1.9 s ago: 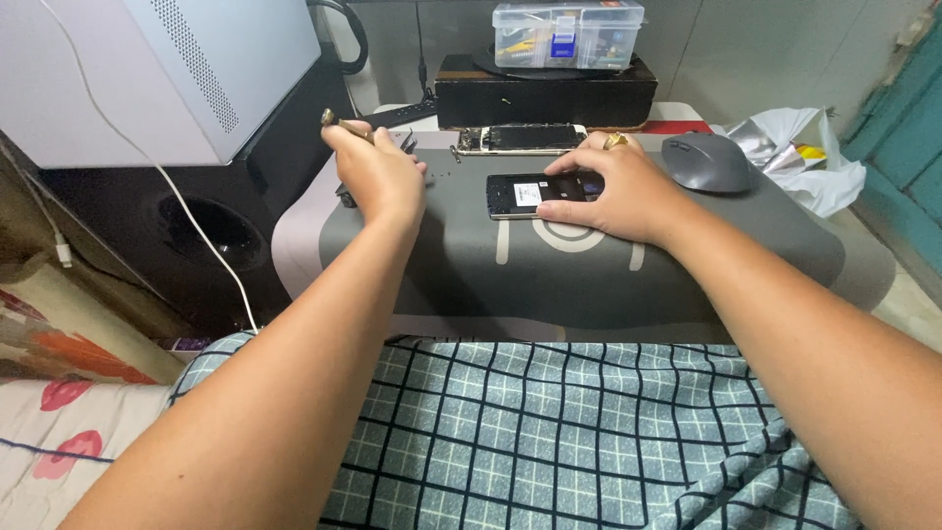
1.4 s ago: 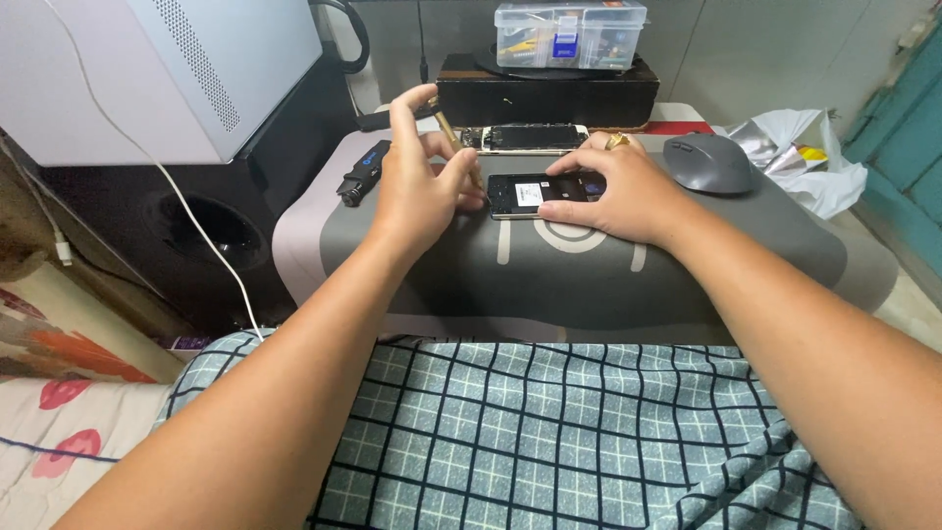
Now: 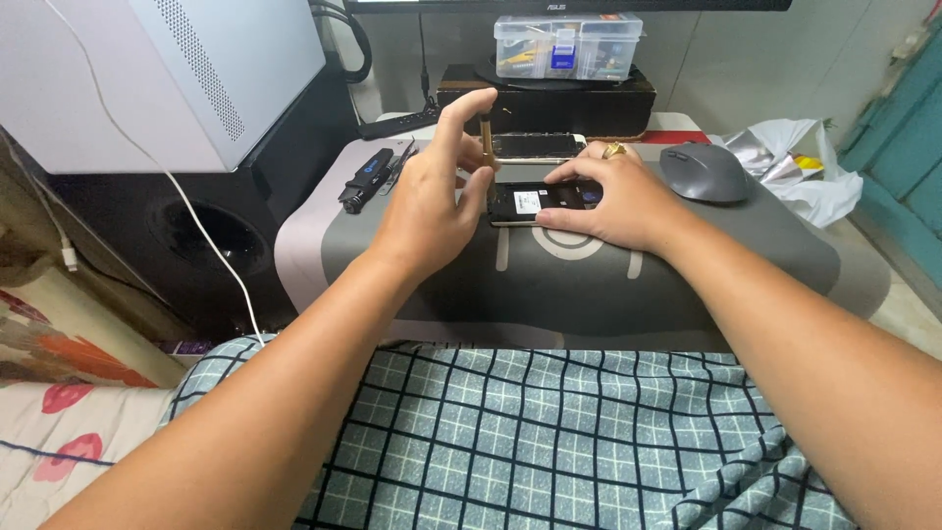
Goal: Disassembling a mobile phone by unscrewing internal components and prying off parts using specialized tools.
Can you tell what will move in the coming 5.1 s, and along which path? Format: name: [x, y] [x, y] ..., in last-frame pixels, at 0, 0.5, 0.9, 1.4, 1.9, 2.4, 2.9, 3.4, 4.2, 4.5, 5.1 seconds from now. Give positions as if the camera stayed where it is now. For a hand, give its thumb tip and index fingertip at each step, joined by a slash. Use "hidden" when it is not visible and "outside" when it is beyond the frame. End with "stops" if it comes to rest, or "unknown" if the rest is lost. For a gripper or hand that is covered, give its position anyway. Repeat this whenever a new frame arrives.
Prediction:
gold precision screwdriver: [487, 149] [487, 151] [474, 149] [383, 129] [391, 123] [425, 128] [470, 139] [508, 129] [494, 133] stops
left hand: [484, 176]/[486, 90] [487, 175]/[484, 89] [482, 178]/[456, 79] [407, 141]/[392, 123] [408, 132]/[396, 122] [438, 132]/[417, 95] [481, 146]/[449, 78] [507, 154]/[521, 71] [493, 149]/[492, 65] [495, 150]/[492, 63] [489, 153]/[481, 64]

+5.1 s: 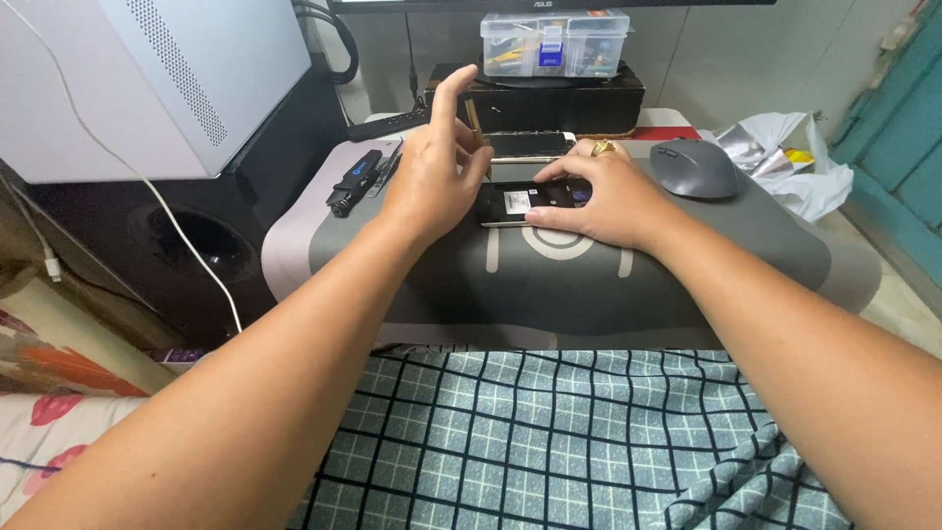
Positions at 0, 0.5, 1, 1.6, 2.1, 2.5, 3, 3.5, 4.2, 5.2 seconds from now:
gold precision screwdriver: [477, 132] [378, 121] [383, 128] [404, 132] [405, 136] [415, 141] [416, 140] [420, 144] [429, 145] [452, 143]
black phone with exposed back and white label: [534, 202] [535, 203] [535, 203] [532, 203] [536, 197] [537, 200] [554, 214] [564, 226] [535, 215] [533, 210]
left hand: [479, 154]/[468, 65] [390, 133]/[376, 99] [391, 136]/[379, 117] [413, 134]/[400, 117] [408, 132]/[398, 118] [414, 137]/[404, 120] [414, 139]/[405, 123] [422, 144]/[412, 127] [431, 147]/[410, 117] [450, 160]/[437, 79]
right hand: [532, 222]/[543, 185] [532, 221]/[542, 186] [530, 221]/[542, 185] [531, 233]/[540, 175] [531, 238]/[550, 164] [530, 235]/[550, 171] [513, 217]/[562, 180] [577, 179]/[583, 176] [504, 251]/[519, 196] [514, 238]/[514, 194]

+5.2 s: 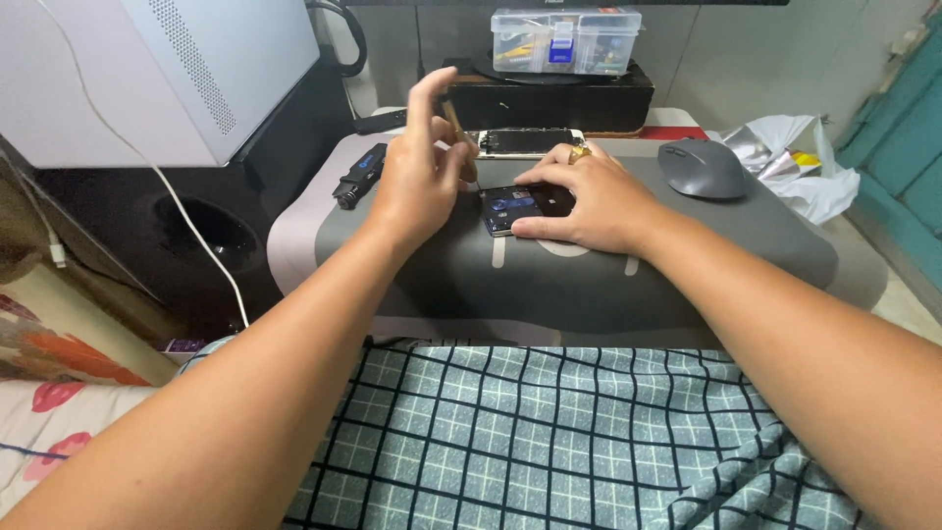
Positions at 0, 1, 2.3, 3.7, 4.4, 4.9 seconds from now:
gold precision screwdriver: [459, 135] [473, 129] [424, 124] [459, 134] [485, 124] [485, 123]
left hand: [457, 153]/[446, 70] [472, 145]/[470, 61] [435, 134]/[427, 122] [467, 143]/[431, 73] [484, 144]/[486, 63] [483, 145]/[485, 61]

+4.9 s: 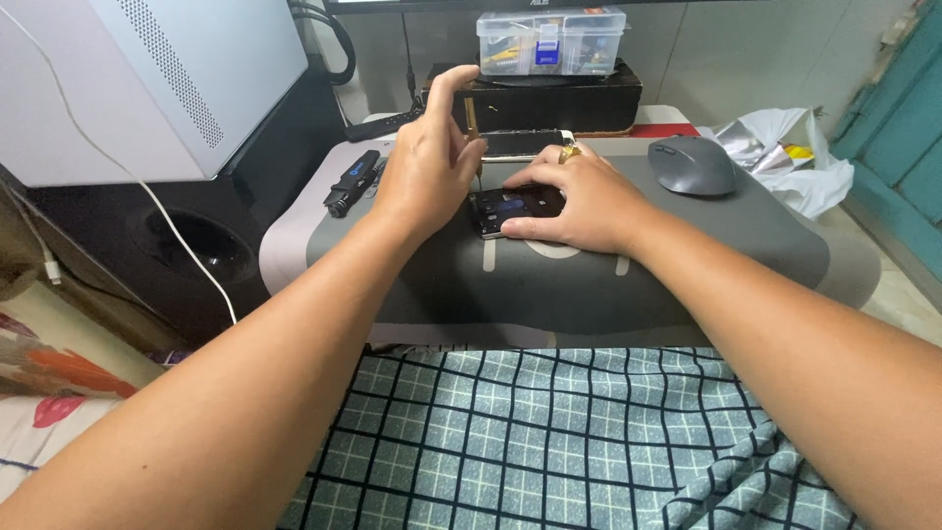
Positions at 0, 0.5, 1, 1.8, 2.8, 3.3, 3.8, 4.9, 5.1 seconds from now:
gold precision screwdriver: [473, 128] [471, 130] [466, 132] [382, 132] [422, 128] [464, 142] [438, 144] [477, 137] [495, 135]
left hand: [472, 150]/[470, 67] [471, 150]/[465, 64] [465, 158]/[451, 68] [400, 143]/[384, 121] [434, 141]/[419, 107] [474, 146]/[435, 82] [448, 150]/[404, 93] [484, 158]/[464, 73] [497, 162]/[502, 80]
right hand: [509, 232]/[510, 191] [507, 232]/[510, 190] [508, 233]/[509, 192] [507, 231]/[510, 191] [509, 234]/[515, 187] [512, 238]/[530, 194] [514, 237]/[525, 183] [512, 235]/[524, 187] [513, 235]/[524, 191]

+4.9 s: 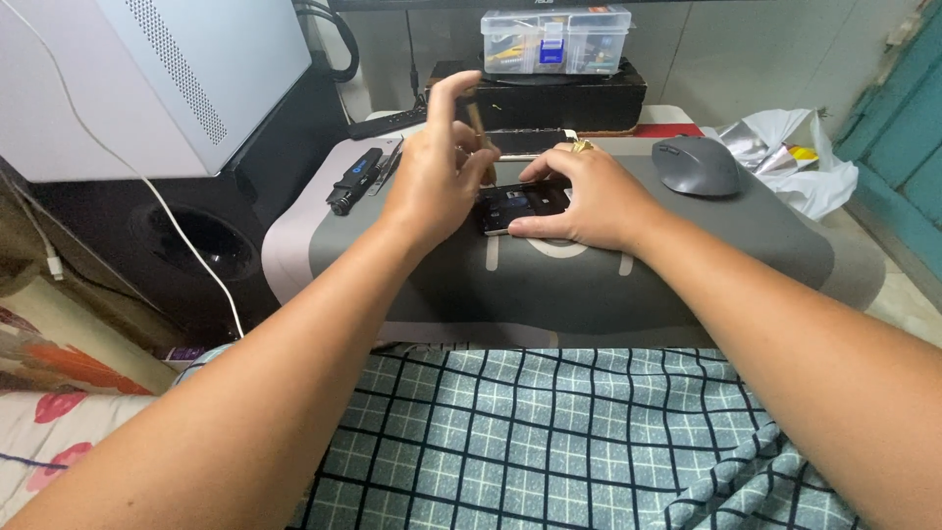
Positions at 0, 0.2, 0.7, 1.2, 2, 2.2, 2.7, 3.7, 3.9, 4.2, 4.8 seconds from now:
gold precision screwdriver: [480, 132] [498, 130] [497, 129] [492, 129] [490, 130] [485, 129] [425, 128] [471, 133] stops
left hand: [487, 153]/[468, 67] [500, 158]/[506, 74] [494, 152]/[496, 68] [490, 156]/[489, 64] [493, 159]/[483, 64] [487, 166]/[482, 65] [431, 139]/[385, 65] [475, 151]/[450, 71] [478, 155]/[458, 71] [483, 158]/[467, 70] [484, 154]/[464, 66]

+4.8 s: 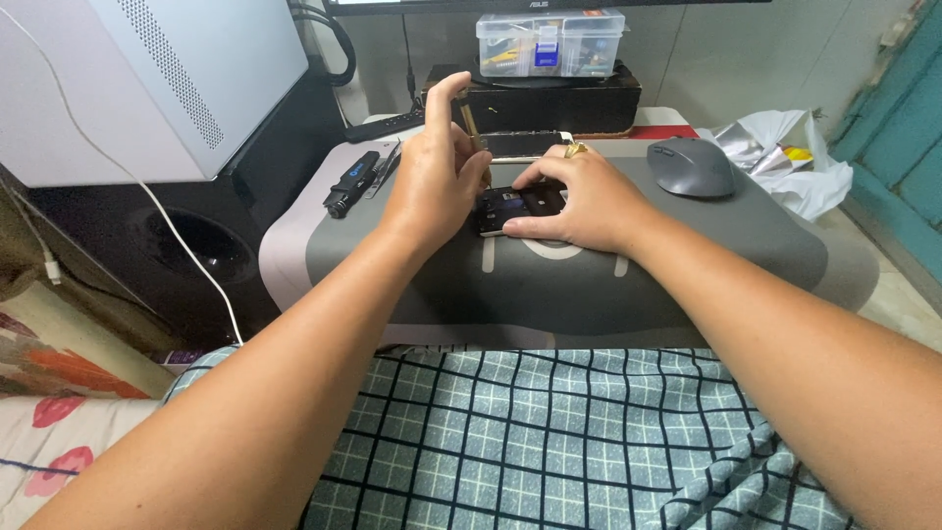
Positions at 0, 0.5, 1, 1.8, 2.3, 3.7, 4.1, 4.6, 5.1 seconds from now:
gold precision screwdriver: [474, 134] [486, 134] [481, 132] [452, 139] [388, 122] [420, 135] [441, 159] [452, 156] [472, 149]
left hand: [480, 156]/[460, 69] [487, 159]/[481, 73] [479, 163]/[471, 70] [460, 152]/[430, 99] [406, 127]/[390, 105] [431, 137]/[407, 116] [453, 165]/[414, 99] [459, 176]/[434, 96] [484, 183]/[477, 97]

